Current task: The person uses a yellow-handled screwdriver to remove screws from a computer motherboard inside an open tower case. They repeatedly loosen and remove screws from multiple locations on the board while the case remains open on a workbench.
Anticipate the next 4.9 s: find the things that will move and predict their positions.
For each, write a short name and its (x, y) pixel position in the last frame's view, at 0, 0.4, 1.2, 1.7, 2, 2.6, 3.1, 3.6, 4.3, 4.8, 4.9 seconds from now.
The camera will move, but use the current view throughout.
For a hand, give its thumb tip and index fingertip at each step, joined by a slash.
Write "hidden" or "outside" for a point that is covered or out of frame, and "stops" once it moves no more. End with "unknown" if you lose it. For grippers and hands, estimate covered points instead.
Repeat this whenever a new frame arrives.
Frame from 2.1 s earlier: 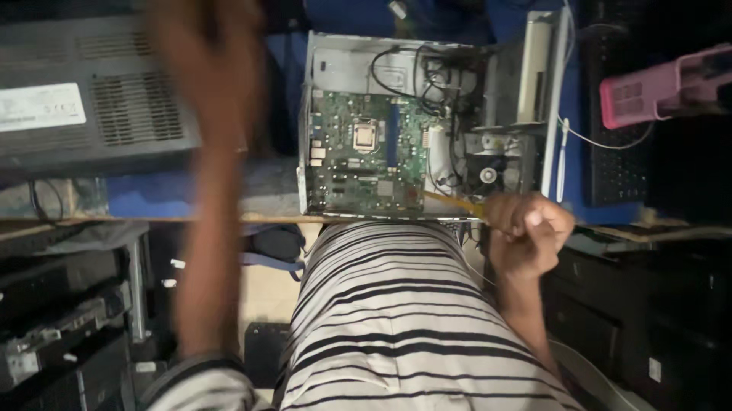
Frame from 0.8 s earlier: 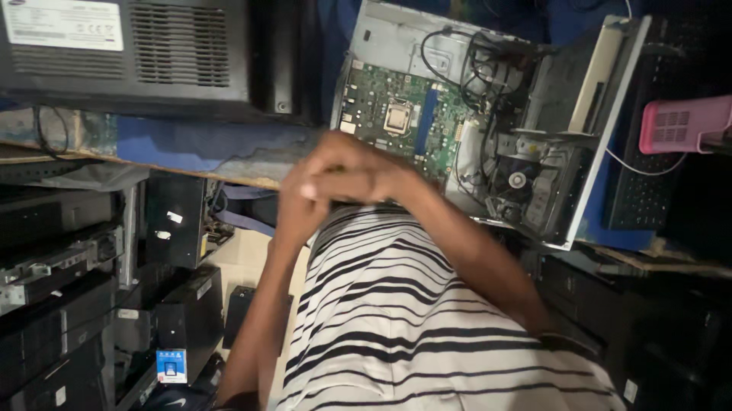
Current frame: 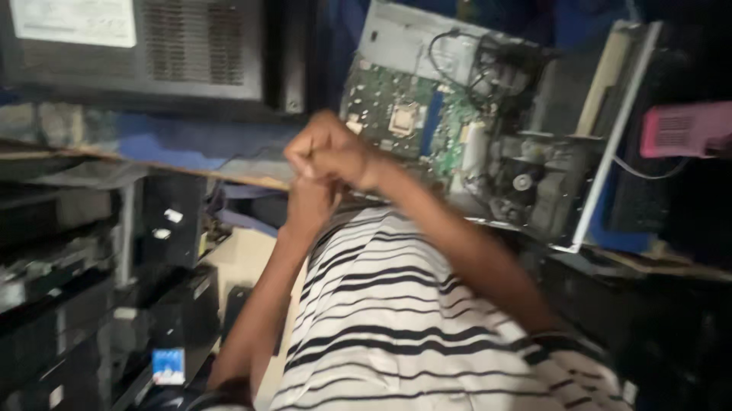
yellow-handled screwdriver: (330, 169) (328, 165) (337, 123) (340, 151) hidden hidden hidden (337, 104) (332, 139) (321, 153) (319, 156)
left hand: (338, 185)/(336, 178) (337, 175)/(336, 164) (338, 168)/(333, 166) (337, 171)/(334, 159) (341, 180)/(335, 179) (334, 185)/(334, 175) (337, 175)/(336, 163) (343, 158)/(337, 141) (341, 170)/(338, 167) (337, 181)/(336, 169) (338, 177)/(336, 163)
right hand: (306, 163)/(314, 167) (311, 167)/(315, 168) (316, 142)/(318, 145) (332, 167)/(344, 165) (304, 154)/(312, 171) (312, 173)/(323, 171) (329, 137)/(334, 144) (318, 104)/(312, 100) (310, 149)/(323, 150) (314, 160)/(323, 162) (314, 163)/(316, 163)

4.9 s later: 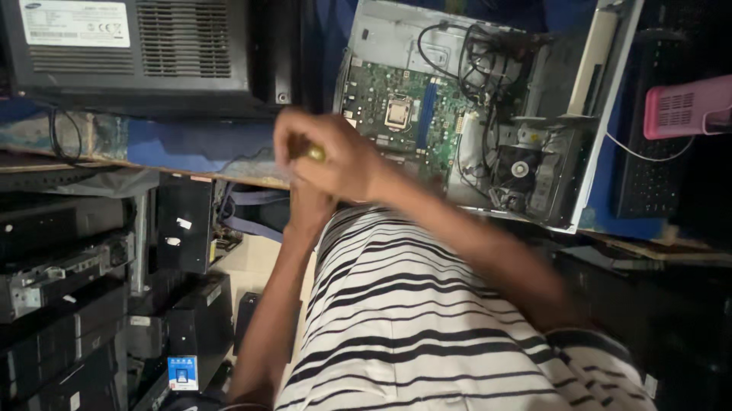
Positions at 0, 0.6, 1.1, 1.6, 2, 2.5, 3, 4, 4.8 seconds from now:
yellow-handled screwdriver: (316, 153) (326, 168) (346, 150) (342, 147) (339, 144) (336, 140) (408, 164) (572, 218) (600, 216)
left hand: (338, 174)/(336, 161) (341, 178)/(338, 173) (342, 183)/(339, 168) (339, 174)/(339, 163) (338, 178)/(336, 167) (336, 173)/(335, 158) (341, 174)/(331, 158) (351, 168)/(344, 168) (337, 117)/(333, 103)
right hand: (311, 160)/(314, 160) (310, 168)/(312, 171) (309, 160)/(314, 160) (311, 134)/(326, 139) (304, 155)/(314, 154) (290, 144)/(323, 149) (371, 123)/(374, 148) (704, 277)/(663, 278) outside/(700, 280)

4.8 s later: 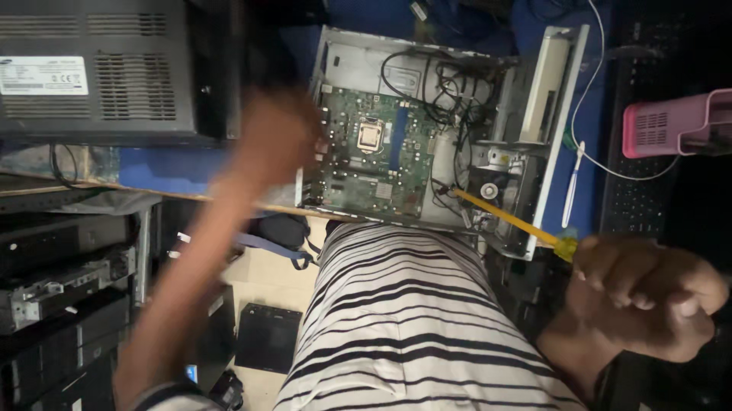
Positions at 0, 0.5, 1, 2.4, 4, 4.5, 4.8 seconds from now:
yellow-handled screwdriver: (549, 240) (558, 261) (539, 256) (370, 179) (314, 147) hidden hidden
right hand: (678, 299)/(644, 307) (686, 330)/(643, 333) (657, 323)/(623, 327) (417, 180)/(416, 196) (376, 260)/(395, 258) (286, 212)/(289, 188) (300, 147)/(306, 163)

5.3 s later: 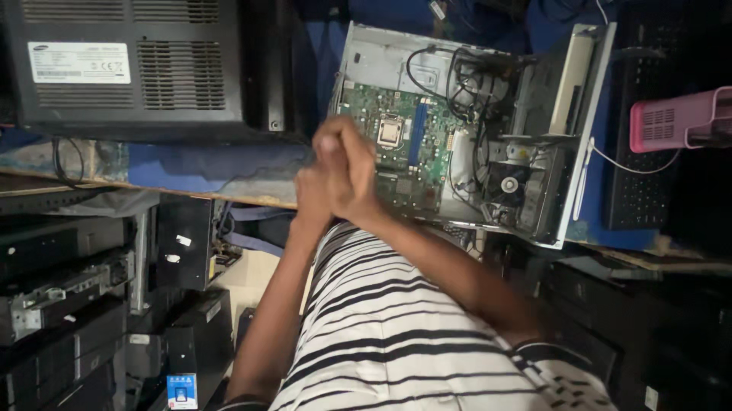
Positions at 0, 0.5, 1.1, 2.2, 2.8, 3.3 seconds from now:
yellow-handled screwdriver: hidden hidden hidden (328, 149) (337, 127) (384, 150)
left hand: (343, 168)/(335, 156) (344, 167)/(336, 165) (345, 169)/(343, 160) (336, 183)/(337, 170) (345, 167)/(342, 157) (330, 180)/(328, 172)
right hand: (319, 138)/(323, 152) (323, 139)/(322, 146) (316, 152)/(320, 152) (316, 158)/(310, 158) (318, 131)/(323, 129) (414, 122)/(399, 133)

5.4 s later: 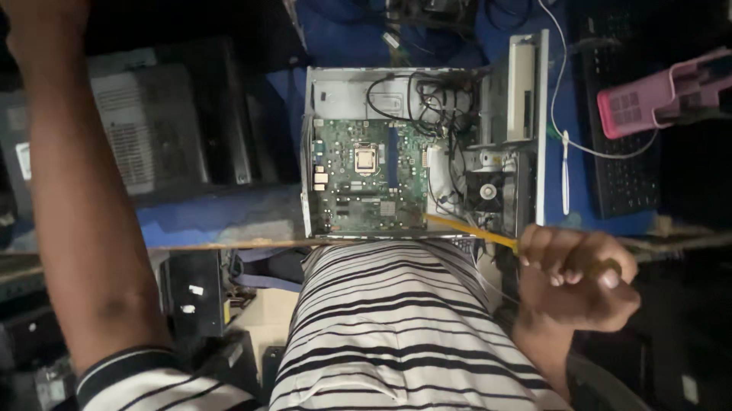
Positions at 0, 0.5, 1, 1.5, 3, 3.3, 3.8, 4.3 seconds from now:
yellow-handled screwdriver: (509, 242) (441, 220) (423, 218) (428, 221) (404, 190) (389, 183) (402, 180) (396, 209)
right hand: (611, 277)/(578, 282) (502, 222)/(479, 237) (479, 227)/(463, 237) (474, 230)/(458, 242) (417, 162)/(404, 180) (392, 171)/(386, 186) (403, 174)/(393, 172) (387, 207)/(373, 214)

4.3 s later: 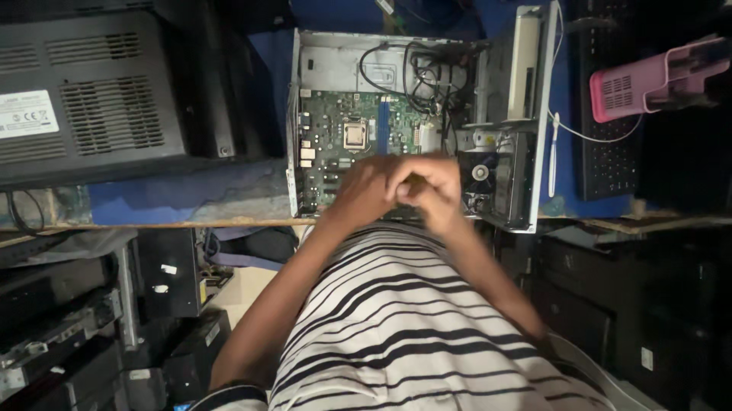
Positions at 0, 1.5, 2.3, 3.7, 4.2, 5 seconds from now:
yellow-handled screwdriver: (413, 183) (413, 175) (416, 167) (561, 203) (542, 213) (364, 92)
left hand: (402, 188)/(404, 176) (393, 179)/(390, 168) (400, 182)/(399, 165) unknown
right hand: (404, 180)/(388, 188) (430, 145)/(410, 164) (453, 153)/(412, 151) outside/(673, 238) (709, 239)/(630, 237) (422, 64)/(406, 87)

